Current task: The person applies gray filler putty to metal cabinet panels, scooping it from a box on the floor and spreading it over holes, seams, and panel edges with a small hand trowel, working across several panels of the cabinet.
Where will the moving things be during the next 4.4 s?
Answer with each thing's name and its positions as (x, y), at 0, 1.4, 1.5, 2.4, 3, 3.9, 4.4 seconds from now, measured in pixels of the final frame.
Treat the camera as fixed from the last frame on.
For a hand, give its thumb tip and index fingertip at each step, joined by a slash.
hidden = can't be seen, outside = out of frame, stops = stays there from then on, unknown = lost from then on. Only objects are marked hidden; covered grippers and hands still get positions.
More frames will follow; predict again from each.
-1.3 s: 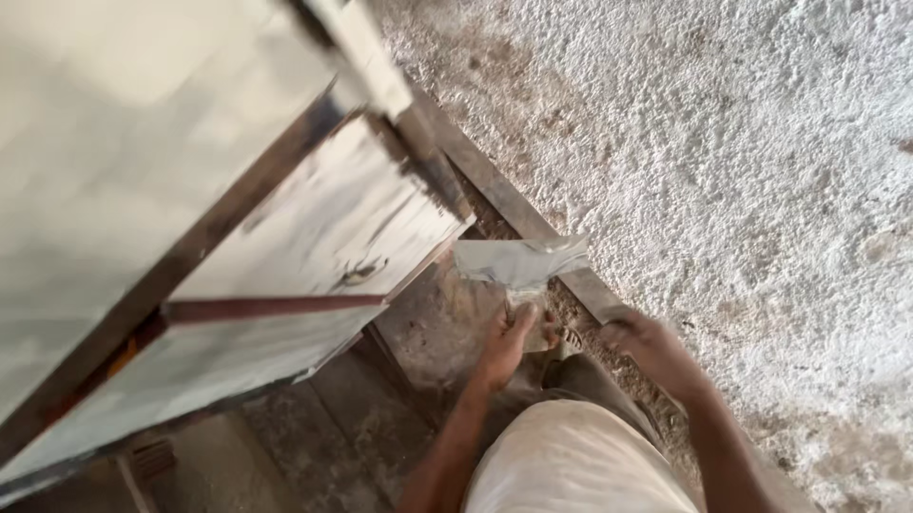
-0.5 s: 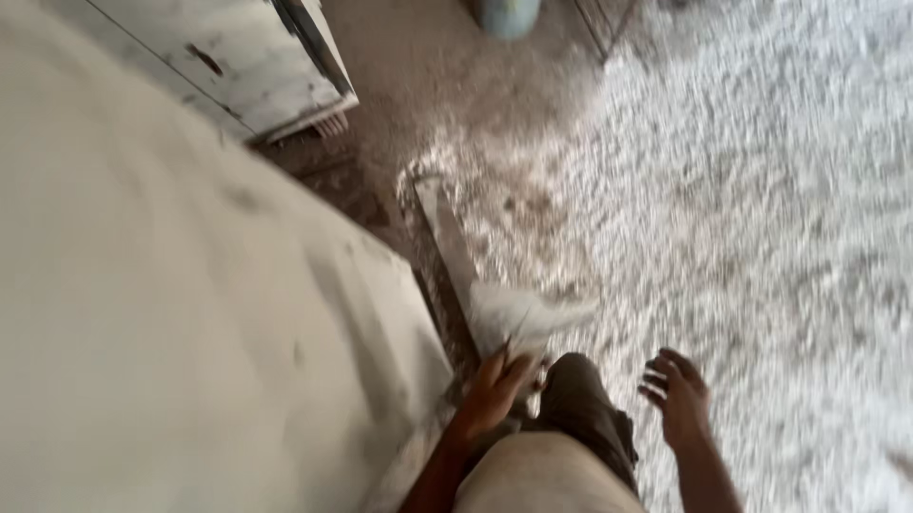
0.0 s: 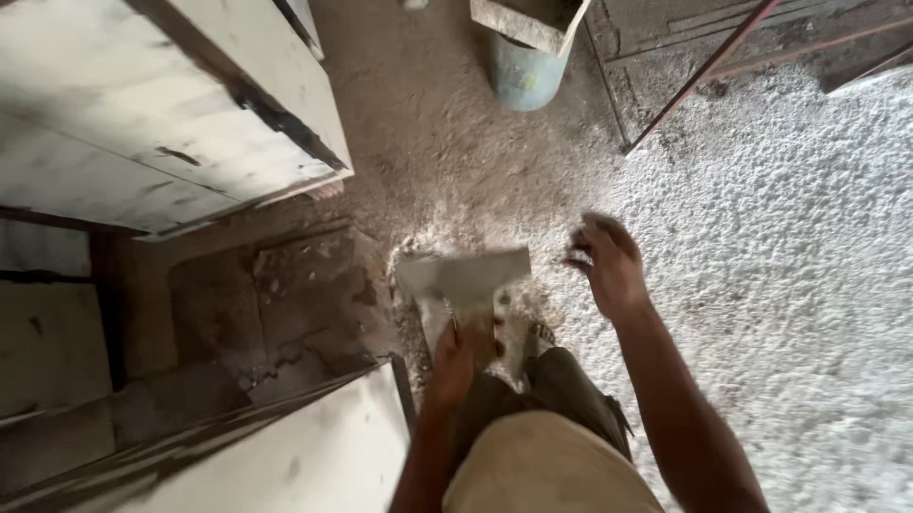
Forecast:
wide putty knife: (466, 279) outside outside outside (529, 1) outside (562, 6)
left hand: (472, 326)/(484, 314) outside outside outside (517, 12)/(525, 23) outside (531, 17)/(534, 1)
right hand: (591, 228)/(585, 217) outside outside outside outside (571, 1)/(582, 28) (617, 24)/(622, 31)

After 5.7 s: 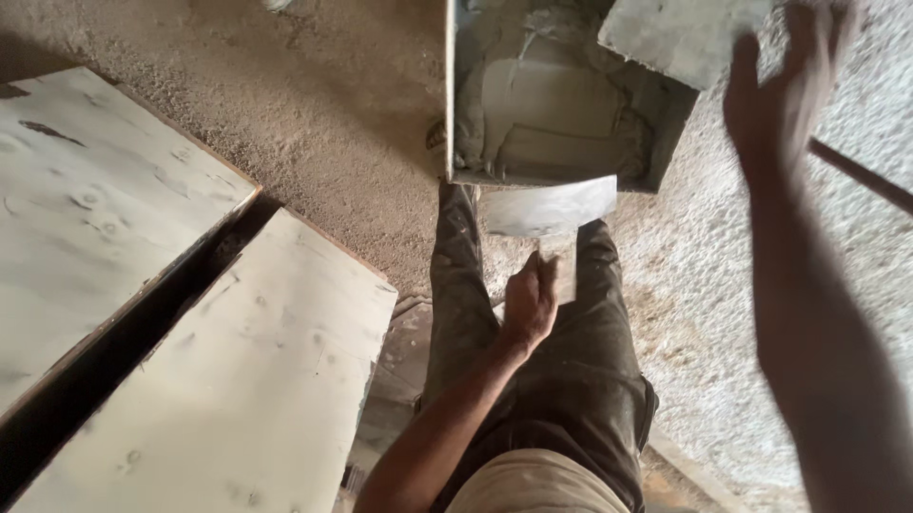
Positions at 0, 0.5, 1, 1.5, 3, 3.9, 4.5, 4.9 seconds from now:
wide putty knife: (551, 214) (592, 173) (522, 165) (577, 132) (650, 381) outside outside outside
left hand: (563, 252)/(557, 266) (521, 240)/(574, 264) (410, 193)/(448, 178) (402, 188)/(446, 168) (420, 185)/(469, 203) (669, 355)/(651, 329) (771, 495)/(767, 473) outside
right hand: (745, 60)/(778, 32) (608, 199)/(596, 144) (514, 179)/(511, 170) (556, 170)/(550, 162) (666, 421)/(657, 350) outside outside outside

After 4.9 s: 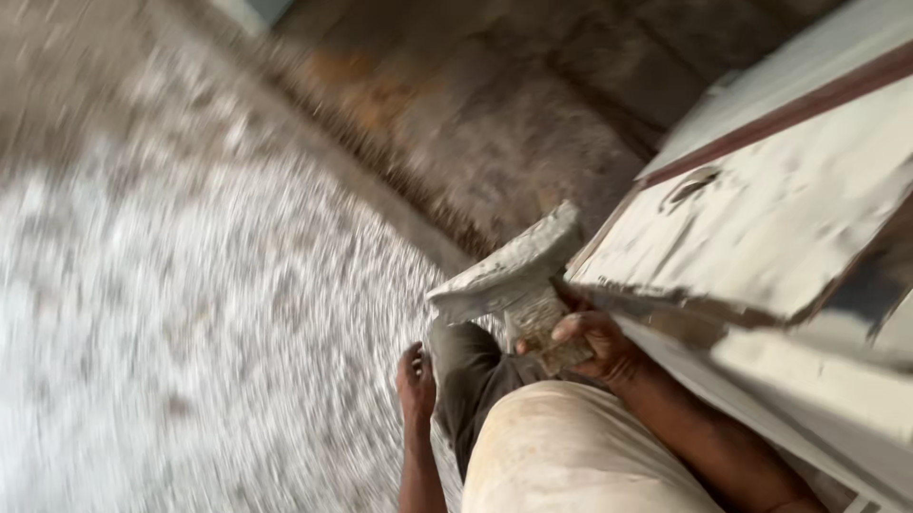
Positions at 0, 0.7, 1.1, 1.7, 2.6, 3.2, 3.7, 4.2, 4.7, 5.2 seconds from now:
wide putty knife: (511, 275) (592, 168) (583, 191) (475, 199) (415, 232) (392, 244) (430, 266) (449, 262) (470, 257) (449, 245)
metal lever door handle: (692, 187) (692, 187) (692, 187) (692, 187) (631, 191) (612, 149) (626, 194) (652, 190) stops
cream metal cabinet door with keyhole: (763, 221) (763, 221) (763, 221) (763, 221) (652, 177) (637, 125) (675, 179) (706, 212) (673, 185) (673, 185)
left hand: (421, 348)/(416, 336) (472, 41)/(481, 42) (535, 45)/(541, 50) (629, 186)/(639, 207) (605, 229)/(609, 212) (594, 187)/(621, 181) (647, 179)/(704, 131) (703, 229)/(731, 243) (665, 223)/(690, 246) (630, 225)/(628, 247)
right hand: (563, 357)/(553, 320) (558, 207)/(577, 168) (533, 193)/(581, 198) (450, 163)/(472, 195) (422, 202)/(416, 227) (399, 211)/(394, 221) (424, 227)/(417, 248) unknown

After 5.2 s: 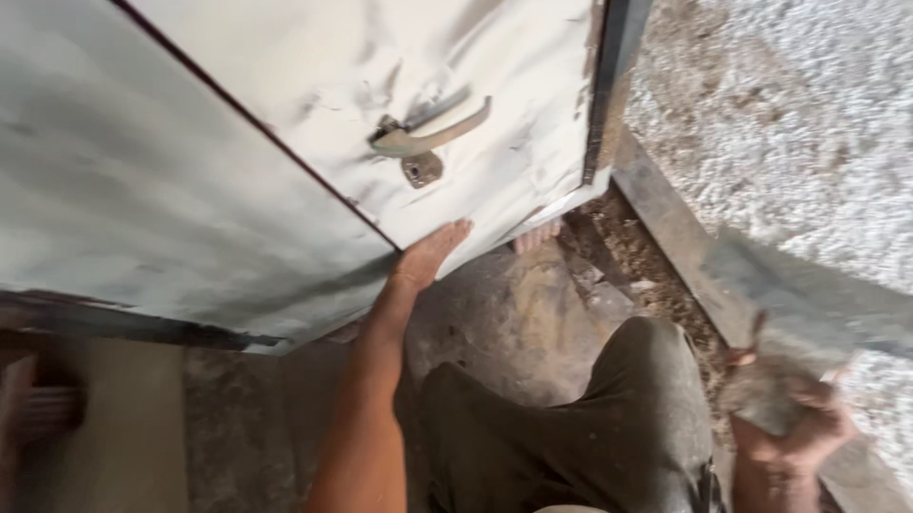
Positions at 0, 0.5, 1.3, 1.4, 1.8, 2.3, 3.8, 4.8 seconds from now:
wide putty knife: (813, 302) (718, 323) (635, 294) (634, 287) (644, 263) (679, 253) outside outside
metal lever door handle: (428, 140) (428, 140) (428, 140) (428, 140) (412, 128) (516, 255) hidden hidden
cream metal cabinet door with keyhole: (414, 93) (414, 93) (414, 93) (414, 93) (414, 93) (414, 93) outside outside
left hand: (447, 243)/(465, 213) (574, 179)/(602, 142) (453, 262)/(471, 240) (448, 269)/(465, 249) (414, 170)/(407, 143) (510, 252)/(508, 222) (355, 148)/(342, 126) (362, 153)/(348, 129)
right hand: (791, 388)/(804, 347) (714, 395)/(732, 333) (650, 352)/(648, 290) (644, 340)/(641, 279) (634, 295)/(631, 236) (668, 298)/(663, 231) outside outside

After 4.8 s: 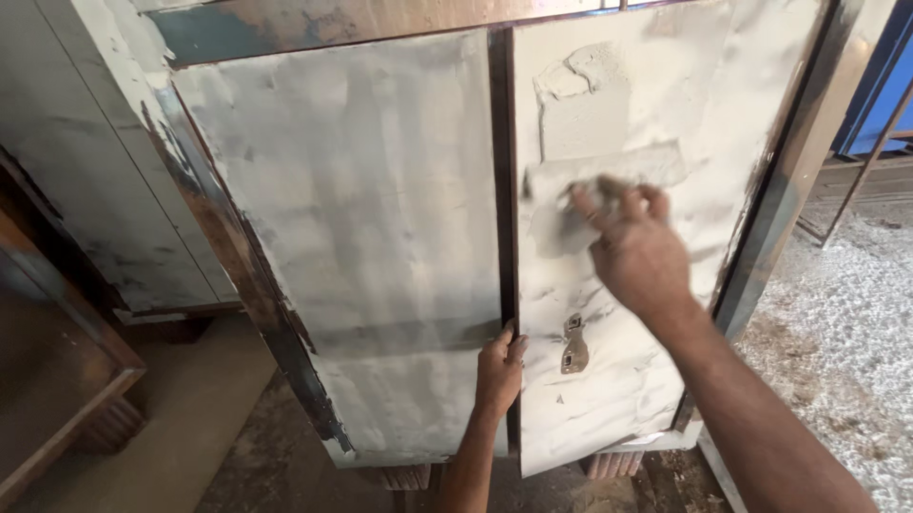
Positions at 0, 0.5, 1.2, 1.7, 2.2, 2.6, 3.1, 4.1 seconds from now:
wide putty knife: (603, 175) (605, 84) (599, 56) (609, 224) (635, 294) (612, 99) (571, 258) (519, 397)
cream metal cabinet door with keyhole: (635, 249) (633, 252) (635, 240) (632, 243) (626, 244) (633, 245) (626, 250) (620, 312)
left hand: (529, 332)/(521, 314) (532, 331)/(526, 311) (508, 317)/(522, 334) (465, 311)/(520, 311) (457, 319)/(517, 313) (463, 304)/(510, 302) (451, 298)/(524, 309) (478, 274)/(554, 282)
right hand: (616, 252)/(576, 208) (623, 165)/(580, 114) (628, 119)/(565, 86) (611, 294)/(560, 273) (631, 339)/(612, 303) (639, 166)/(601, 111) (597, 285)/(551, 272) (490, 446)/(522, 395)

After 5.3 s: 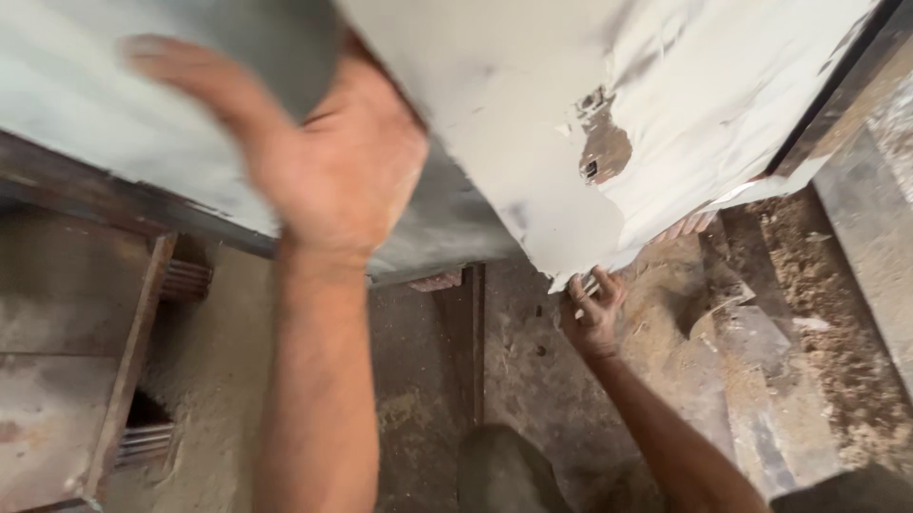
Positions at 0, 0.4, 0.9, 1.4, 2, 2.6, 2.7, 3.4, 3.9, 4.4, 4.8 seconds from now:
wide putty knife: (588, 276) (544, 295) (626, 9) (601, 239) (558, 321) (550, 299) (545, 267) hidden hidden hidden outside
cream metal cabinet door with keyhole: (613, 100) (597, 66) (406, 9) (375, 100) (447, 136) (483, 20) outside hidden hidden hidden hidden
left hand: (147, 75)/outside (171, 88)/outside (213, 26)/outside (223, 61)/outside (285, 61)/outside outside outside outside outside outside outside
right hand: (559, 277)/(558, 252) (518, 304)/(545, 266) (645, 103)/(571, 79) (591, 258)/(559, 243) (562, 344)/(548, 311) (559, 306)/(549, 266) (560, 284)/(546, 242) unknown

